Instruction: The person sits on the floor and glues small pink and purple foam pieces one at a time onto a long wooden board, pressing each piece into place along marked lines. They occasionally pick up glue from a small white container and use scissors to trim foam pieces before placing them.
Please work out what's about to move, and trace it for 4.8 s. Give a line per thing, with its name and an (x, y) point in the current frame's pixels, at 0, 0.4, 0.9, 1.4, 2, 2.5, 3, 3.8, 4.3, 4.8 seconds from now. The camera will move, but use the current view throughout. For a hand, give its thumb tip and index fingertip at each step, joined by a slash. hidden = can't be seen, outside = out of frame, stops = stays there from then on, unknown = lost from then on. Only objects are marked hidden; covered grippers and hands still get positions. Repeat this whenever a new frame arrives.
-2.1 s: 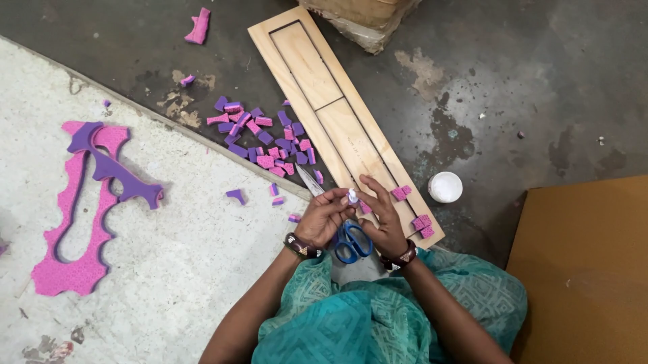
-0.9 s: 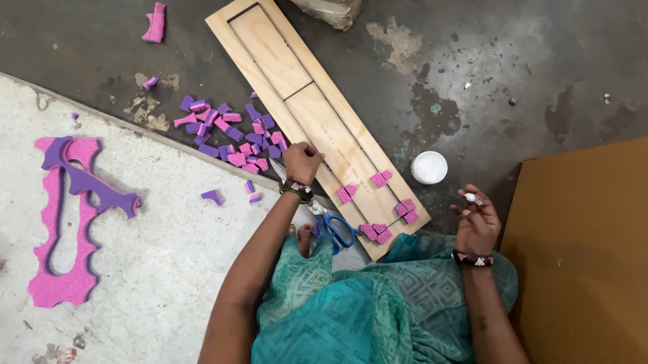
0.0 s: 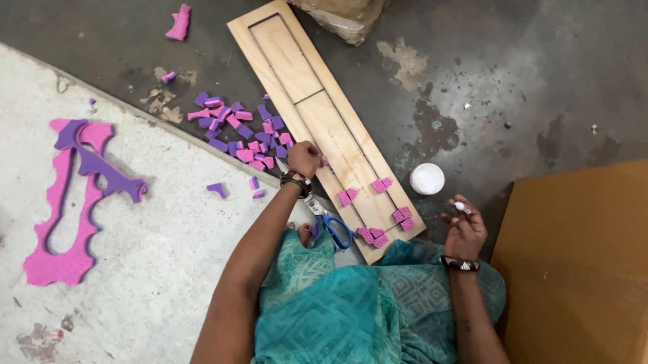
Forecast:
small pink and purple foam piece: hidden hidden hidden (284, 159) (300, 176) (305, 175) (311, 166) (318, 175) (330, 142) (330, 148)
left hand: (322, 152)/(318, 151) (274, 191)/(269, 197) (254, 173)/(253, 167) (289, 168)/(285, 155) (292, 183)/(299, 167) (301, 181)/(307, 166) (303, 173)/(311, 158) (309, 183)/(316, 167) (334, 148)/(327, 143) (337, 156)/(334, 148)
right hand: (456, 217)/(462, 203) (457, 215)/(463, 201) (430, 222)/(433, 207) (415, 219)/(413, 200) (317, 213)/(305, 173) (315, 210)/(303, 170) (320, 206)/(319, 162) (325, 210)/(314, 182) (485, 211)/(490, 197) (482, 207)/(487, 195)

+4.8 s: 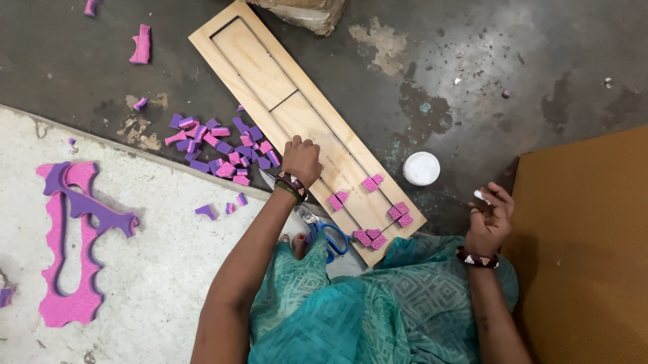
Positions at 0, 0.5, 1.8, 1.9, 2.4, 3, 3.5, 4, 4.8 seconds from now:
small pink and purple foam piece: hidden hidden hidden hidden (238, 157) (272, 204) (285, 206) (293, 205) (314, 191)
left hand: (320, 165)/(315, 157) (307, 149)/(307, 149) (213, 180)/(211, 177) (221, 180)/(220, 175) (246, 163)/(244, 152) (266, 204)/(267, 190) (279, 206)/(285, 196) (287, 205)/(294, 195) (308, 193)/(314, 184)
right hand: (478, 206)/(481, 194) (478, 208)/(483, 193) (465, 201)/(473, 186) (455, 199)/(464, 185) (420, 214)/(424, 197) (303, 227)/(281, 204) (305, 225)/(278, 205) (316, 226)/(295, 206) (387, 213)/(373, 198)

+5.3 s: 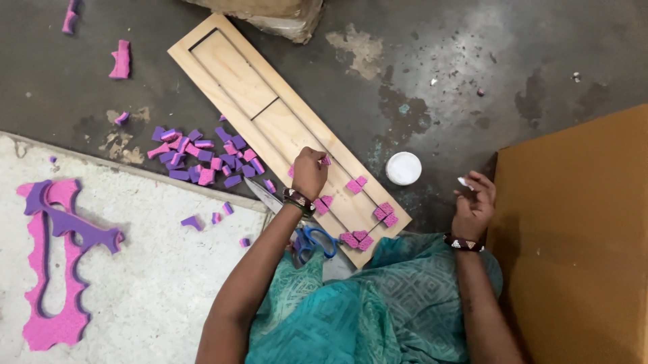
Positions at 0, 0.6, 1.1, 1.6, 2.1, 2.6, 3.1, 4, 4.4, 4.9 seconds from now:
left hand: (322, 164)/(326, 155) (330, 158)/(328, 157) (332, 157)/(331, 157) (297, 208)/(296, 215) (295, 244)/(284, 235) (310, 253)/(297, 237) (240, 172)/(234, 180) (253, 164)/(251, 164) (244, 168)/(244, 166) (200, 124)/(203, 122)
right hand: (463, 195)/(464, 182) (459, 189)/(462, 175) (459, 188)/(460, 171) (466, 190)/(473, 173) (475, 202)/(487, 186) (470, 196)/(483, 178) (463, 190)/(469, 172) (460, 194)/(464, 175) (459, 192)/(464, 175) (454, 193)/(460, 175)

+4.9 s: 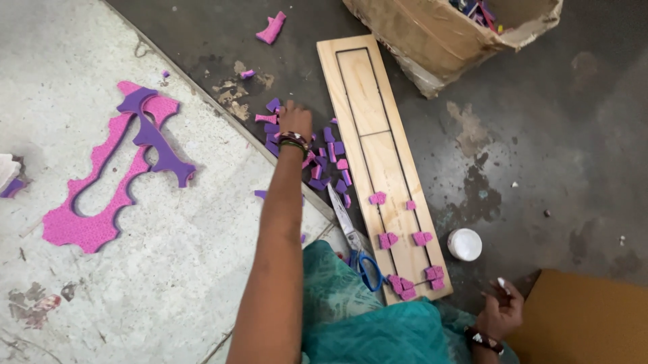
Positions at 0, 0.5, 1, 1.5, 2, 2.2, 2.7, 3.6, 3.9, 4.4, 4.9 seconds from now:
small pink and purple foam piece: hidden (329, 130) (365, 212) (366, 239) (363, 245) (366, 247) (368, 251) (383, 246) (387, 190) (410, 198) (412, 200)
left hand: (305, 116)/(307, 115) (335, 129)/(331, 117) (357, 207)/(368, 197) (358, 236)/(369, 228) (354, 240)/(365, 234) (356, 243)/(367, 237) (359, 246)/(371, 242) (375, 242)/(384, 235) (386, 190)/(382, 185) (406, 195)/(407, 196) (400, 202)/(402, 208)
right hand: (494, 290)/(507, 278) (473, 270)/(483, 257) (399, 235)/(407, 210) (367, 278)/(380, 241) (387, 277)/(386, 249) (376, 282)/(380, 250) (379, 289)/(377, 267) (417, 293)/(419, 283) (514, 307)/(523, 298) (499, 298)/(507, 287) (498, 296)/(504, 286)

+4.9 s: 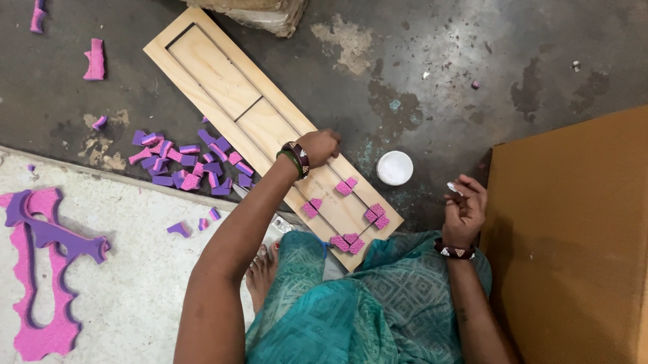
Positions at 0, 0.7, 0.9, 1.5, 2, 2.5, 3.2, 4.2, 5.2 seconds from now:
blue-handled scissors: (282, 224) (282, 224) (282, 224) (282, 224) (282, 224) (282, 224) (287, 222) (288, 257) (301, 247)
small pink and purple foam piece: hidden hidden hidden hidden (215, 156) (203, 191) (212, 209) (248, 230) (236, 236)
left hand: (326, 153)/(332, 157) (332, 149)/(332, 153) (328, 139)/(334, 138) (212, 148)/(205, 144) (213, 161)/(212, 145) (199, 196)/(203, 178) (207, 215)/(204, 207) (232, 235)/(246, 221) (231, 245)/(232, 225)
right hand: (453, 198)/(453, 185) (454, 197)/(455, 184) (458, 194)/(460, 179) (458, 191)/(458, 174) (444, 192)/(439, 173) (406, 190)/(401, 161) (307, 241)/(296, 213) (301, 298)/(314, 229) (310, 285)/(326, 217)

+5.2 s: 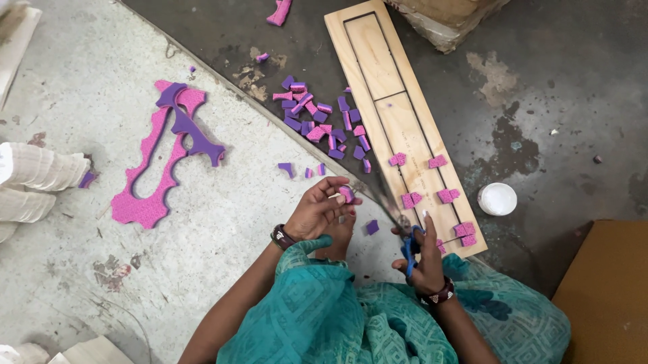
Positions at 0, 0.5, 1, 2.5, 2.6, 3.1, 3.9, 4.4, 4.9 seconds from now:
blue-handled scissors: (403, 227) (396, 228) (395, 230) (366, 226) stops
small pink and purple foam piece: (346, 194) (346, 199) (352, 209) (376, 209) (376, 211) (374, 212) (374, 218) (358, 168) (381, 139)
left hand: (340, 199)/(347, 183) (338, 202)/(350, 189) (342, 202)/(353, 197) (366, 210)/(374, 199) (367, 210)/(375, 200) (364, 213)/(373, 203) (363, 217)/(374, 210) (356, 168)/(358, 162) (386, 135)/(380, 136)
right hand: (391, 266)/(428, 214) (388, 271)/(423, 214) (387, 267)/(420, 217) (380, 249)/(384, 203) (378, 246)/(383, 204) (394, 241)/(391, 214) (403, 225)/(394, 198) (514, 235)/(533, 210) (545, 258)/(558, 241)

